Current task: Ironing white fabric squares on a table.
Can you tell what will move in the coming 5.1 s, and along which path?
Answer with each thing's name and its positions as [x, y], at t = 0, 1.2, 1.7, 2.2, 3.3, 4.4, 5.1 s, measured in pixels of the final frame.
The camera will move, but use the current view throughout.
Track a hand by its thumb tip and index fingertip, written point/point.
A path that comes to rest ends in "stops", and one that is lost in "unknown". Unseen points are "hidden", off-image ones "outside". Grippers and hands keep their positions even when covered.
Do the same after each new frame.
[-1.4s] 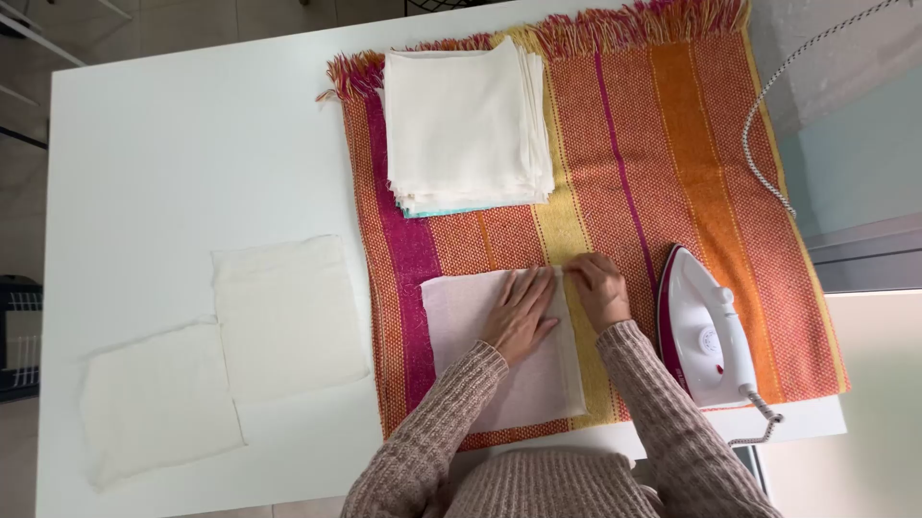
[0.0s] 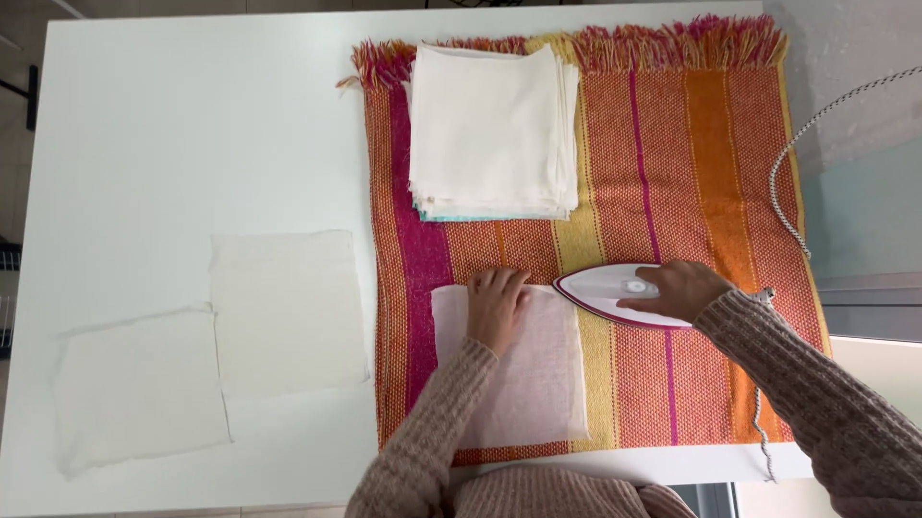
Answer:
white and magenta steam iron: [634, 295] [584, 275] [573, 271] [550, 274] [505, 280] [610, 288] [683, 304]
left hand: [527, 291]/[529, 272] [444, 290]/[450, 286] [439, 289]/[450, 285] [437, 289]/[448, 286] [414, 317]/[431, 292] [418, 316]/[437, 287] [485, 438]/[484, 418]
right hand: [628, 304]/[642, 285] [569, 291]/[589, 272] [557, 286]/[575, 266] [533, 288]/[551, 265] [482, 289]/[503, 265] [587, 278]/[617, 272] [578, 430]/[581, 417]

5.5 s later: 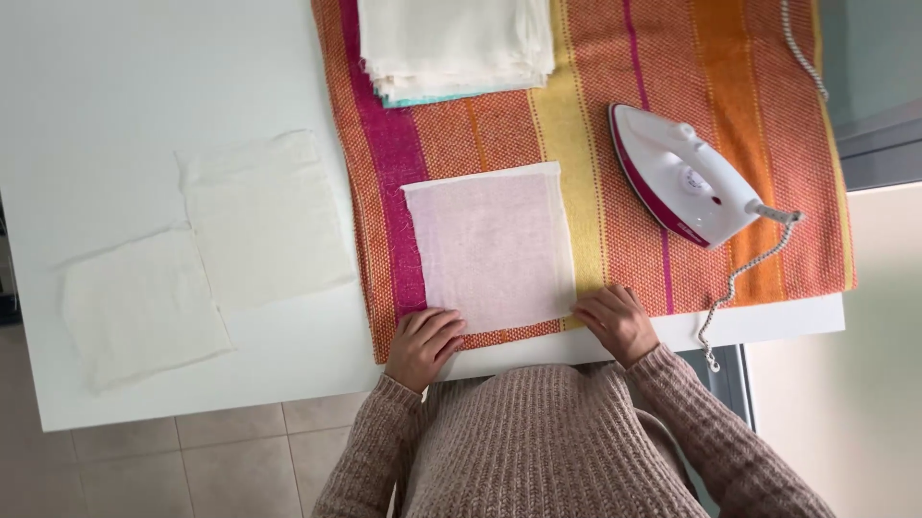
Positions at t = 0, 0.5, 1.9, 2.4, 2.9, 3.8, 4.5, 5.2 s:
white and magenta steam iron: [680, 176] [680, 176] [672, 318] [645, 324] [621, 325] [577, 325] [544, 327] [566, 326]
white fabric square: [488, 249] [490, 244] [491, 259] [498, 256] [500, 253] [507, 253] [510, 253] [501, 253]
left hand: [467, 337]/[466, 318] [479, 322]/[482, 314] [552, 341]/[568, 327] [538, 335]/[543, 326] [497, 323]/[493, 321] [455, 331]/[449, 331] [445, 328]/[442, 324] [460, 359]/[468, 336]
right hand: [571, 312]/[575, 305] [573, 306]/[580, 302] [676, 343]/[692, 317] [644, 349]/[661, 323] [619, 354]/[636, 325] [570, 354]/[593, 326] [533, 356]/[556, 329] [562, 349]/[582, 319]

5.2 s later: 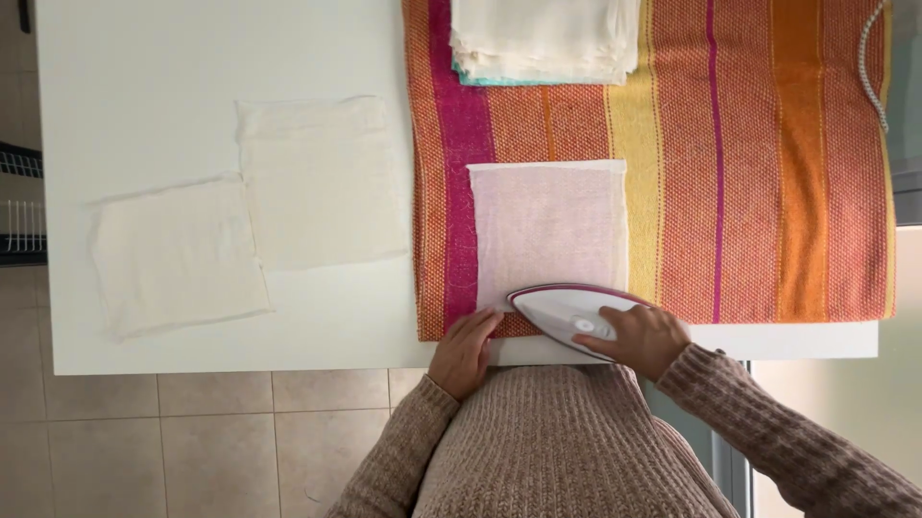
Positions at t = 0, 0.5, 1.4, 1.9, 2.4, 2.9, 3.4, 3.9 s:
white and magenta steam iron: [583, 319] [632, 324] [731, 275] [749, 241] stops
white fabric square: [549, 235] [549, 235] [522, 229] [532, 217] [514, 111] outside stops
white fabric square: [323, 183] [323, 183] [323, 183] [323, 183] [323, 183] [323, 183] [290, 151] [287, 142]
left hand: [486, 335]/[496, 313] [478, 327]/[490, 307] [573, 145]/[567, 136] [589, 151]/[594, 140] [449, 3]/outside outside [330, 80]/[322, 66] [320, 76]/[317, 59]
right hand: [582, 339]/[603, 313] [634, 338]/[656, 323] [734, 249]/[782, 240] [579, 255]/[608, 217] [624, 67]/[626, 58] outside [591, 171]/[601, 147] [576, 186]/[580, 167]

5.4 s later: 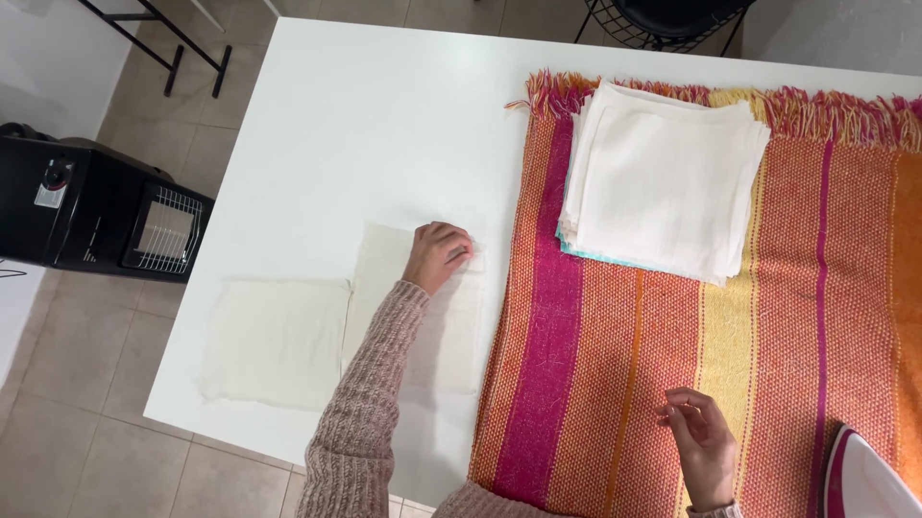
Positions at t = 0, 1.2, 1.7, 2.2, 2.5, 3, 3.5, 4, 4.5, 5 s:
white and magenta steam iron: [867, 478] [867, 478] [867, 478] outside [611, 410] [700, 397] [587, 371] [705, 379] [603, 379] [613, 444]
white fabric square: [418, 308] [687, 376] [652, 428] [644, 423] [653, 429] [667, 425] stops
left hand: [470, 256]/[469, 252] [593, 357]/[595, 344] [582, 473]/[602, 484] [581, 348]/[570, 330] [575, 341]/[567, 337] [569, 344]/[571, 328] [551, 355]/[533, 310] [552, 364]/[553, 327] [542, 417]/[558, 381] [549, 412]/[551, 380]
right hand: [668, 417]/[672, 398] [800, 437]/[814, 426] outside/[765, 515] outside [600, 420]/[631, 417] [712, 375]/[721, 397] [574, 357]/[605, 367] [717, 412]/[729, 345] [594, 359]/[625, 371] [600, 438]/[630, 447]

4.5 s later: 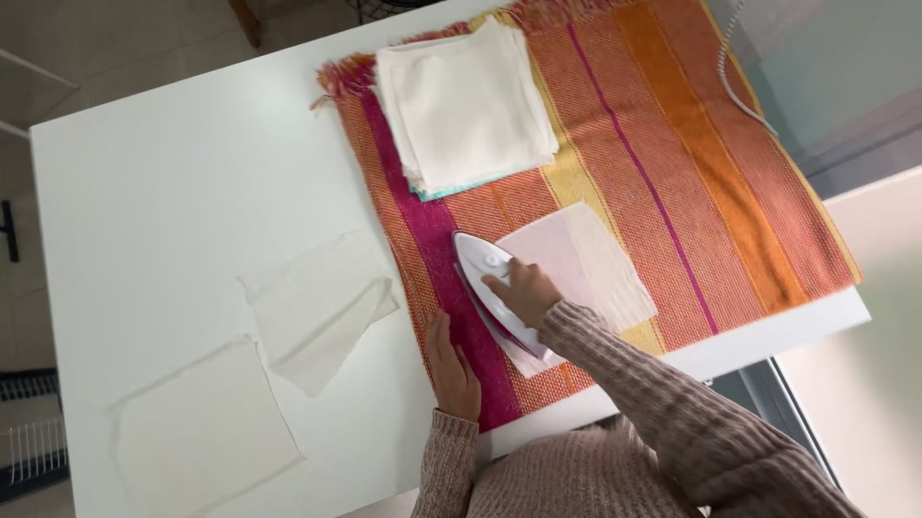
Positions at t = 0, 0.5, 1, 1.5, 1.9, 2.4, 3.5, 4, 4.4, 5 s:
white and magenta steam iron: [498, 294] [530, 338] [620, 304] [536, 346] [610, 280] [600, 260] [669, 289] [733, 265] stops
white fabric square: [562, 288] [562, 288] [562, 288] [562, 288] [562, 288] [562, 288] [562, 288] [543, 296] [528, 247] [528, 296]
left hand: [452, 348]/[445, 309] [458, 341]/[443, 314] [462, 347]/[439, 318] [453, 335]/[432, 311] [531, 321]/[508, 288] [513, 315]/[490, 287] [533, 244]/[521, 202] [546, 240]/[550, 222] [450, 192]/[456, 181] [485, 378]/[494, 370]
right hand: [477, 280]/[510, 277] [514, 338]/[544, 333] [641, 308]/[611, 295] [520, 351]/[541, 342] [593, 266]/[619, 274] [583, 241]/[611, 246] [660, 299]/[676, 283] [573, 286]/[589, 241] [577, 212]/[581, 194] [633, 340]/[630, 334]

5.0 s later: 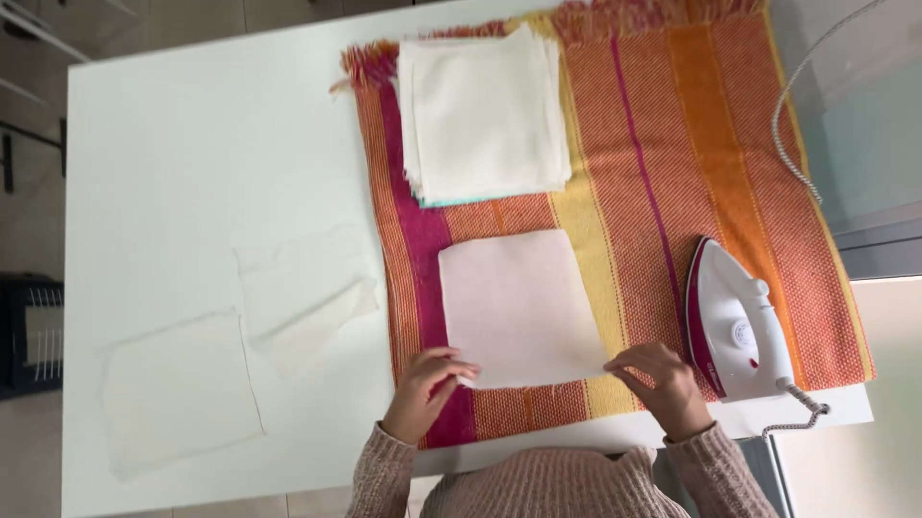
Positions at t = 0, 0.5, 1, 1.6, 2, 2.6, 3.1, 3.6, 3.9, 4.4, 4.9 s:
white and magenta steam iron: [735, 322] [735, 322] [735, 322] [735, 322] [735, 322] [735, 322] [735, 322] [735, 322] [735, 322] [735, 322] [846, 231]
white fabric square: [519, 309] [522, 341] [523, 334] [516, 332] stops
left hand: [461, 381]/[470, 375] [458, 289]/[451, 257] [458, 270]/[455, 264] [441, 269]/[446, 267] [431, 271]/[442, 266] [438, 269]/[439, 261] [435, 270]/[444, 266] [433, 275]/[443, 265] [517, 286]/[522, 251] [556, 290]/[550, 253] [558, 293]/[551, 256]
right hand: [613, 373]/[612, 367] [562, 277]/[561, 242] [558, 260]/[562, 250] [565, 246]/[566, 240] [569, 248]/[568, 245] [553, 249]/[549, 222] [555, 253]/[555, 246] [566, 251]/[560, 248] [564, 252]/[557, 248] [746, 341]/[786, 320] [836, 269]/[870, 252]

